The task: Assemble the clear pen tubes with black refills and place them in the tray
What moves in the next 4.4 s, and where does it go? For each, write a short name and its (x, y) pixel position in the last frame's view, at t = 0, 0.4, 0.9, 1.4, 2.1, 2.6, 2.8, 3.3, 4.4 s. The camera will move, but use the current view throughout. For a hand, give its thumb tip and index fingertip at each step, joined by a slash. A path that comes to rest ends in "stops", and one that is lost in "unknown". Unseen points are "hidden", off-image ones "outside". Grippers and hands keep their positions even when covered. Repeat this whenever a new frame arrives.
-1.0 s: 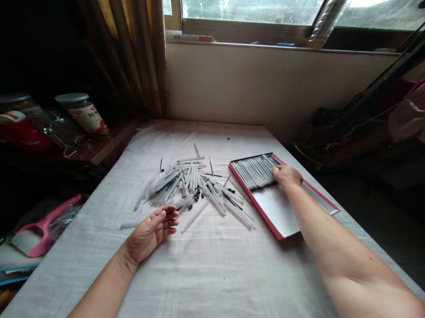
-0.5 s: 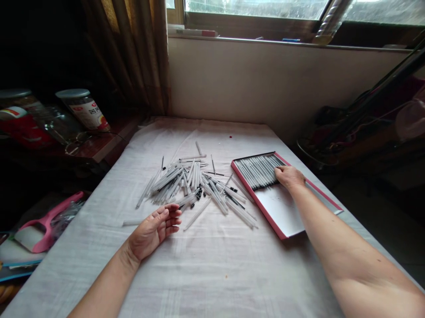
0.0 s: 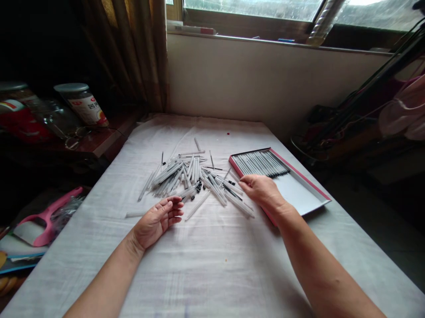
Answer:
clear pen tube: (238, 206) (233, 202) (209, 213) (190, 207) (189, 206) (188, 204) (187, 203) (183, 201) (181, 202)
black pen refill: hidden hidden hidden (231, 190) (232, 190) (225, 177) (205, 185) (216, 191) hidden
left hand: (176, 203)/(179, 199) (177, 206)/(180, 202) (189, 217)/(189, 205) (186, 216)/(188, 207) (184, 214)/(186, 205) (184, 214)/(186, 205) (182, 212)/(184, 204) (175, 208)/(179, 200) (177, 210)/(180, 203)
right hand: (240, 183)/(240, 184) (239, 202)/(240, 205) (212, 215)/(209, 214) (236, 191)/(233, 192) (240, 193)/(238, 196) (214, 189)/(215, 191) (220, 192)/(216, 191) (237, 187)/(234, 188) (238, 184)/(232, 184)

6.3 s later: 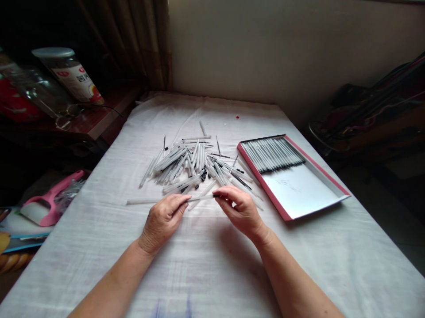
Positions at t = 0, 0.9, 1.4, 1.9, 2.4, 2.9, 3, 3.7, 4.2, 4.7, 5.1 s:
clear pen tube: (196, 199) (199, 199) (200, 199) (201, 198) (202, 198) (201, 198) (202, 198) (202, 196) (229, 185) (248, 177) (245, 178)
left hand: (185, 204)/(191, 198) (186, 205)/(190, 197) (185, 203)/(188, 199) (186, 203)/(188, 199) (185, 203)/(188, 200) (186, 204)/(185, 199) (186, 204)/(186, 199) (186, 201)/(186, 199) (208, 178)/(209, 179) (216, 174)/(212, 173) (209, 170)/(212, 161)
right hand: (218, 198)/(212, 196) (219, 198)/(218, 197) (221, 199)/(219, 193) (221, 197)/(220, 196) (221, 198)/(220, 198) (222, 195)/(220, 198) (223, 194)/(221, 195) (222, 193)/(221, 194) (246, 188)/(242, 191) (265, 181)/(258, 181) (263, 181)/(251, 180)

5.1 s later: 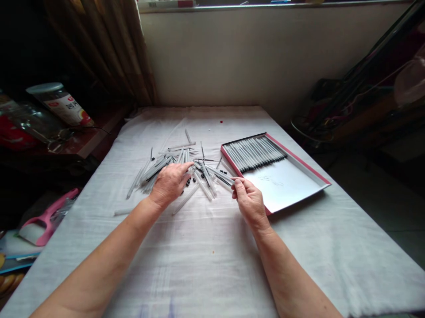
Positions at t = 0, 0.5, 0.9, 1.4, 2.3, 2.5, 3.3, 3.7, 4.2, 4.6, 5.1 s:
clear pen tube: (222, 178) (190, 200) (187, 202) (188, 205) (185, 205) (185, 204) (269, 144) (264, 144) (263, 144) hidden hidden
clear pen tube: hidden (233, 194) (233, 194) (233, 194) (233, 194) (233, 194) (233, 194) (233, 194) (233, 194) (233, 194) (225, 190)
left hand: (189, 175)/(192, 166) (163, 197)/(161, 196) (168, 199)/(165, 197) (173, 200)/(175, 199) (175, 200)/(177, 198) (174, 198)/(176, 194) (166, 196)/(171, 192) (167, 197)/(173, 193) (167, 197)/(173, 194) (167, 199)/(174, 194) (168, 201)/(175, 196)
right hand: (236, 180)/(229, 180) (206, 202)/(202, 202) (204, 204)/(201, 203) (201, 210)/(195, 209) (199, 209)/(193, 209) (198, 209)/(193, 207) (272, 151)/(273, 150) (266, 151)/(267, 149) (265, 148)/(265, 146) (224, 173)/(225, 176) (229, 187)/(231, 188)

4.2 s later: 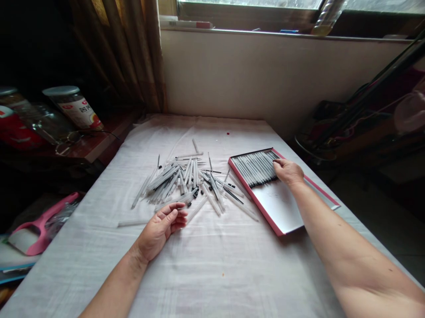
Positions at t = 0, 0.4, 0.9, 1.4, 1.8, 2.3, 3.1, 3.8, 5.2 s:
clear pen tube: (243, 208) (243, 208) (235, 205) (189, 220) (169, 222) (177, 210) (179, 222) (174, 209) (193, 214)
black pen refill: hidden hidden hidden hidden (223, 186) (220, 179) (192, 210) hidden hidden
small black pen end cap: hidden hidden hidden hidden hidden hidden hidden (194, 202) (211, 209)
left hand: (179, 211)/(182, 206) (179, 213)/(183, 207) (180, 216)/(184, 209) (189, 222)/(191, 217) (168, 209)/(173, 206) (180, 217)/(181, 205) (187, 225)/(186, 218) (169, 215)/(173, 206) (181, 222)/(186, 215)
right hand: (274, 163)/(272, 161) (234, 187)/(234, 190) (239, 202)/(240, 203) (194, 225)/(192, 225) (230, 190)/(224, 184) (227, 180)/(223, 176) (200, 203)/(201, 188) (196, 205)/(193, 206) (211, 210)/(210, 204)

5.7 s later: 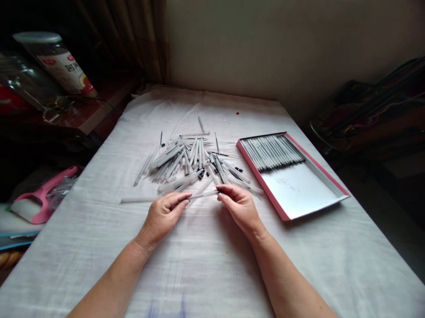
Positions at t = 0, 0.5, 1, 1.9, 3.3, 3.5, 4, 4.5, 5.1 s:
clear pen tube: (201, 195) (203, 200) (202, 198) (202, 198) (201, 196) (201, 195) (204, 197) (209, 198) (220, 186)
left hand: (187, 202)/(192, 196) (188, 205)/(192, 199) (188, 203)/(192, 198) (188, 204)/(192, 198) (185, 200)/(187, 197) (186, 200)/(187, 197) (187, 200)/(188, 197) (193, 203)/(196, 200) (188, 180)/(193, 174)
right hand: (218, 195)/(215, 189) (220, 193)/(221, 207) (221, 195)/(220, 198) (222, 197)/(219, 193) (220, 194)/(219, 199) (219, 194)/(219, 199) (219, 192)/(222, 200) (225, 188)/(230, 201) (238, 191)/(232, 189)

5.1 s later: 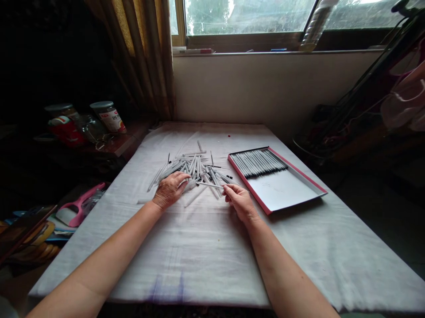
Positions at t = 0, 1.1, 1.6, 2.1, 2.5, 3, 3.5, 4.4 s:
clear pen tube: (211, 185) (212, 185) (206, 192) (205, 193) (203, 195) (201, 199) (199, 202) (276, 155)
left hand: (187, 182)/(192, 179) (184, 177)/(185, 175) (187, 196)/(186, 195) (186, 199)/(185, 199) (186, 200)/(185, 199) (186, 200)/(189, 199) (187, 203)/(191, 202) (181, 187)/(182, 188)
right hand: (222, 186)/(221, 188) (225, 185)/(224, 186) (221, 189)/(219, 190) (220, 190)/(218, 191) (218, 192)/(217, 193) (213, 199)/(210, 199) (210, 202)/(207, 203) (280, 159)/(282, 160)

